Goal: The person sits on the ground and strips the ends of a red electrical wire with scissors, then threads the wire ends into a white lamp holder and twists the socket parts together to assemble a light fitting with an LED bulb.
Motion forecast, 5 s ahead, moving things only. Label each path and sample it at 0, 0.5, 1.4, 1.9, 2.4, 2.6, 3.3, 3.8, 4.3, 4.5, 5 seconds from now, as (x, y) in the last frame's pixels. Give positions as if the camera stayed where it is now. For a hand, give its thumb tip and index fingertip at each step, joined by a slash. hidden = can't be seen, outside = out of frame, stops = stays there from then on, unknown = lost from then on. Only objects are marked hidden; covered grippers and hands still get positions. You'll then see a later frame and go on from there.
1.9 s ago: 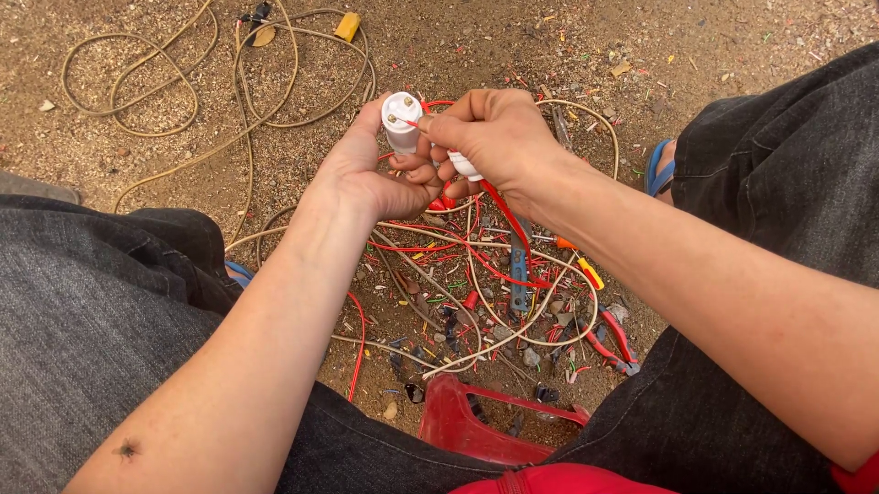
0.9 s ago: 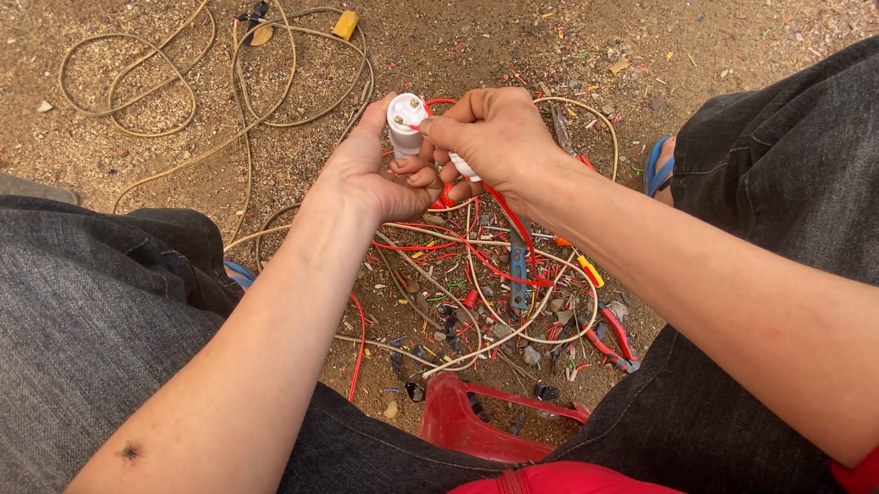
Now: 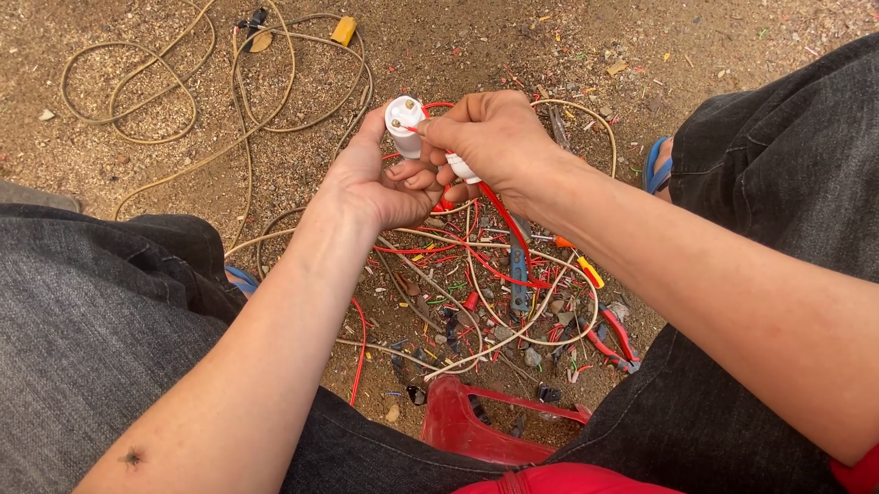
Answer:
white LED bulb with lamp holder: (405, 123) (413, 125) (413, 135) (414, 128) (422, 120) (421, 116) (408, 117) (408, 117) (402, 131) (380, 147) (385, 107)
white lamp holder cap: (463, 167) (464, 169) (461, 174) (467, 168) (467, 153) (468, 147) (464, 153) (467, 158) (463, 168) (464, 161) (481, 142)
red electrical wire: (503, 210) (501, 213) (525, 226) (514, 214) (507, 203) (508, 202) (508, 204) (502, 206) (515, 217) (515, 217) (501, 206)
left hand: (392, 101)/(422, 132) (396, 96)/(428, 134) (399, 97)/(432, 125) (398, 97)/(429, 126) (401, 99)/(436, 123) (403, 95)/(435, 119) (390, 81)/(427, 113) (389, 82)/(430, 110) (385, 100)/(420, 119) (377, 125)/(394, 128) (439, 108)/(438, 111)
right hand: (426, 133)/(436, 142) (427, 134)/(437, 141) (430, 140)/(436, 112) (433, 130)/(442, 115) (442, 118)/(447, 117) (447, 120)/(452, 114) (439, 119)/(441, 118) (440, 117)/(439, 123) (438, 128)/(442, 138) (440, 119)/(443, 126) (461, 87)/(456, 88)

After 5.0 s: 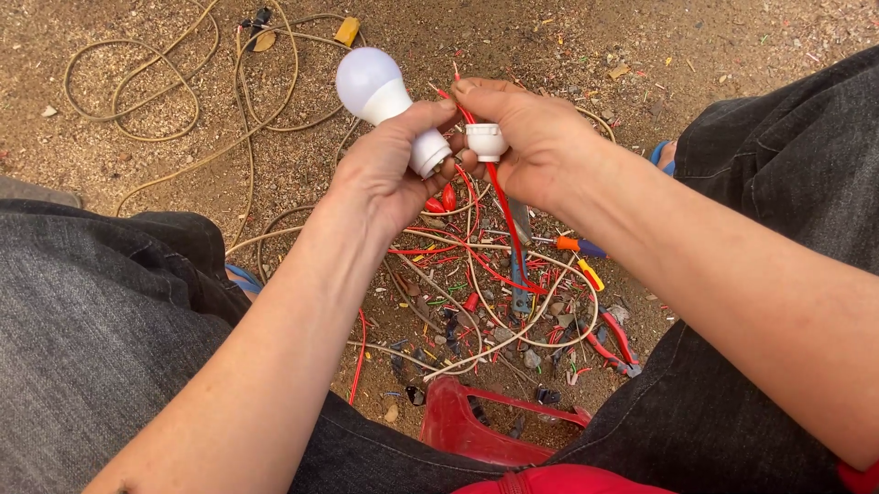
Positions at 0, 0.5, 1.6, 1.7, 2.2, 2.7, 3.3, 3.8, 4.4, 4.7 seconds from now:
white lamp holder cap: (485, 141) (481, 153) (474, 204) (472, 205) (468, 201) (466, 202) (467, 197) stops
red electrical wire: (504, 206) (492, 212) (480, 241) (477, 241) stops
left hand: (443, 107)/(442, 110) (444, 109)/(435, 109) (451, 124)/(452, 122) (450, 125)/(451, 122) (442, 123)/(438, 118) (441, 123)/(438, 120) (440, 121)/(433, 117) (447, 111)/(433, 116) (435, 113)/(432, 112) (442, 116)/(440, 114)
right hand: (466, 85)/(460, 87) (467, 95)/(457, 102) (472, 91)/(472, 115) (479, 80)/(477, 110) (467, 99)/(461, 106) (482, 84)/(462, 119) (469, 96)/(450, 106) (459, 97)/(450, 111) (459, 103)/(449, 108) (458, 111)/(448, 110)

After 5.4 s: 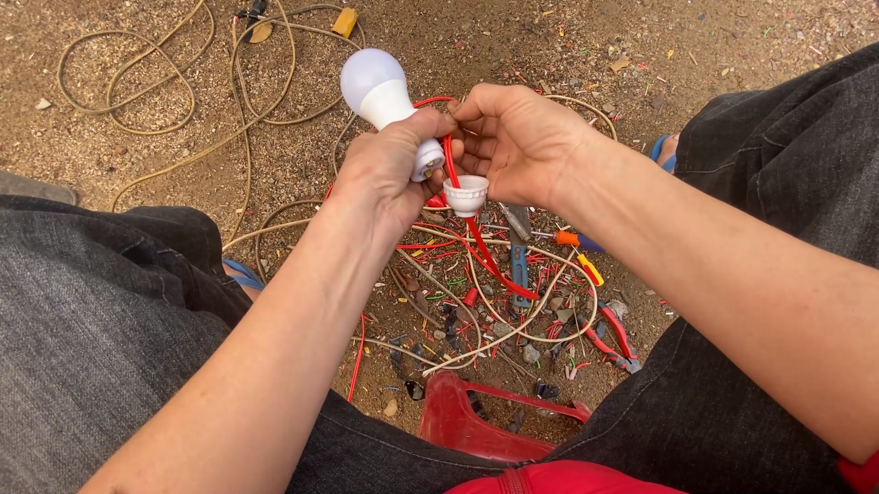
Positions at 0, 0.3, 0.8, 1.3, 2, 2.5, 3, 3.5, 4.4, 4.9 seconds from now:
white LED bulb with lamp holder: (389, 103) (402, 114) (406, 140) (408, 145) (420, 144) (409, 129) (395, 142) (399, 139) (401, 117) (414, 125)
white lamp holder cap: (466, 195) (469, 209) (474, 226) (521, 291) stops
red electrical wire: (477, 236) (480, 245) (485, 261) (464, 230) (454, 235) (454, 237) (463, 222) (467, 221) (455, 224) (462, 227)
left hand: (442, 120)/(439, 120) (469, 140)/(427, 135) (468, 159)/(432, 164) (468, 165)/(436, 165) (464, 182)/(436, 171) (458, 162)/(438, 155) (444, 148)/(442, 149) (458, 148)/(440, 153) (459, 146)/(413, 130) (465, 155)/(422, 135)
right hand: (463, 117)/(455, 114) (466, 130)/(466, 128) (465, 147)/(458, 151) (468, 155)/(467, 161) (482, 165)/(487, 175) (520, 112)/(522, 123) (482, 113)/(461, 129) (465, 121)/(460, 131) (482, 129)/(475, 143) (481, 143)/(475, 149)

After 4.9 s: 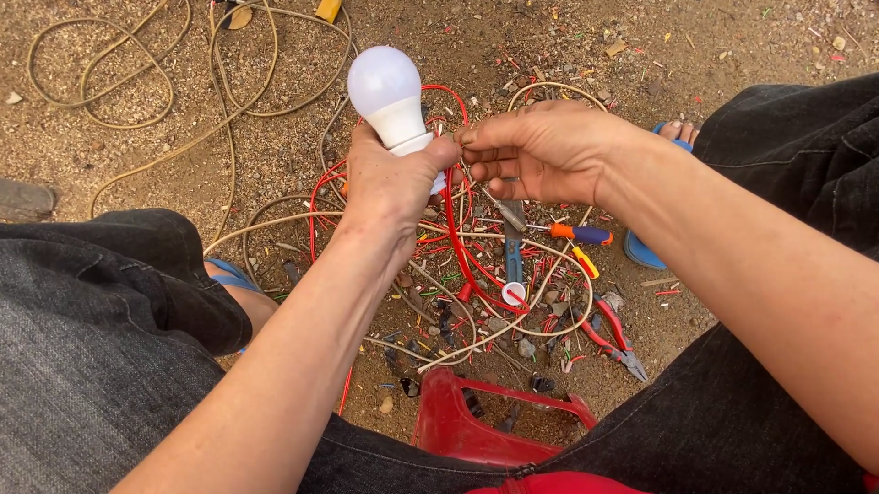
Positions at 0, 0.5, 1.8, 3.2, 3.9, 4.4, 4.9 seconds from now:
white LED bulb with lamp holder: (398, 118) (419, 110) (454, 125) (455, 120) (378, 125) (385, 131) (393, 133)
red electrical wire: (452, 226) (435, 249) (422, 271) (430, 269) (451, 225) (462, 218) (466, 216)
left hand: (453, 150)/(408, 128) (449, 168)/(398, 110) (456, 193)/(422, 115) (455, 186)/(427, 102) (440, 147)/(423, 142) (434, 132)/(428, 134) (436, 132)/(434, 128)
right hand: (471, 137)/(465, 143) (492, 154)/(481, 154) (500, 187)/(493, 187) (494, 176)/(497, 183) (464, 125)/(455, 128) (462, 117)/(451, 119) (467, 121)/(458, 122)

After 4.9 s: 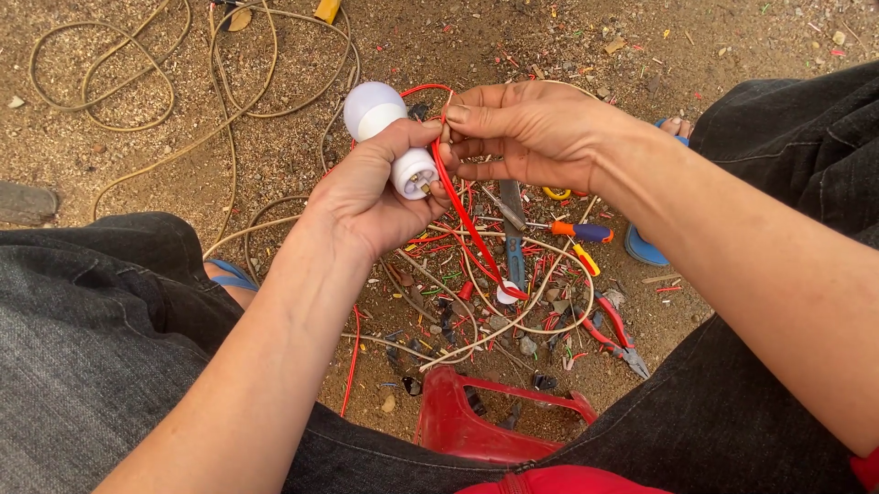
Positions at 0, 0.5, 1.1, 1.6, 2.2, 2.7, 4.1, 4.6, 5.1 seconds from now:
white LED bulb with lamp holder: (386, 129) (396, 131) (370, 122) (377, 126) (386, 124) (382, 128) (386, 139) (390, 142) (363, 158)
red electrical wire: (460, 211) (464, 209) (452, 214) (458, 216) (462, 220) (460, 220) (460, 223) (461, 225) (441, 233)
left hand: (428, 127)/(427, 124) (431, 128)/(432, 124) (424, 128)/(417, 123) (432, 131)/(428, 128) (443, 137)/(438, 130) (436, 136)/(431, 132) (445, 146)/(430, 148) (452, 149)/(435, 150) (423, 162)/(403, 168)
right hand: (459, 116)/(450, 117) (456, 114)/(446, 108) (475, 107)/(480, 114) (460, 103)/(446, 103) (481, 72)/(484, 92) (458, 103)/(442, 111) (457, 114)/(461, 130) (480, 95)/(483, 121) (422, 166)/(425, 187)

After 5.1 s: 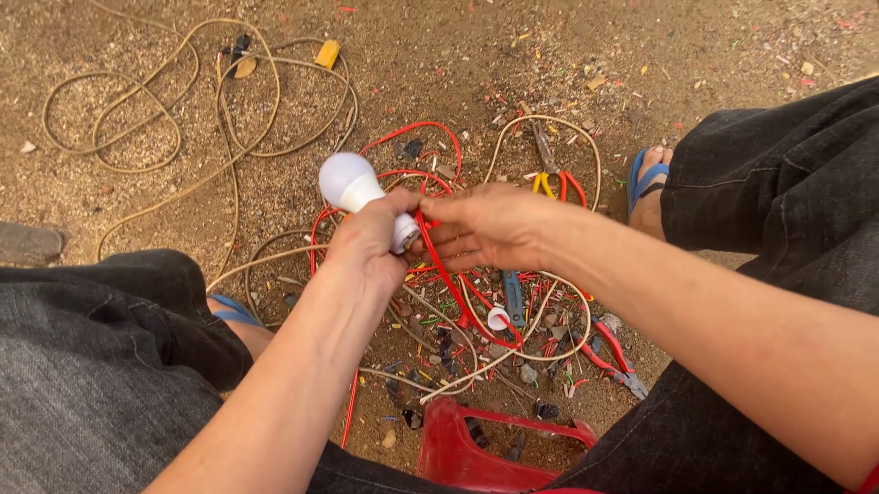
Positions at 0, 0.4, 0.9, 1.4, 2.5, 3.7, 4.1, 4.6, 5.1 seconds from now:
white LED bulb with lamp holder: (363, 196) (371, 198) (360, 195) (365, 194) (365, 191) (366, 192) (385, 193) (379, 194) (383, 205)
red electrical wire: (438, 263) (464, 254) (481, 259) (493, 266) (494, 273) (486, 269) (478, 261) (483, 269) (484, 272)
left hand: (419, 197)/(400, 203) (421, 198)/(413, 199) (413, 199)/(410, 199) (418, 202)/(407, 203) (418, 198)/(405, 197) (344, 170)/(378, 184) (364, 165)/(395, 192) (362, 167)/(388, 201) (376, 181)/(391, 207)
right hand: (418, 203)/(422, 221) (431, 209)/(436, 218) (435, 204)/(438, 213) (437, 208)/(445, 209) (431, 202)/(444, 210) (416, 203)/(418, 212) (412, 201)/(419, 212) (410, 207)/(415, 213) (405, 207)/(416, 212)

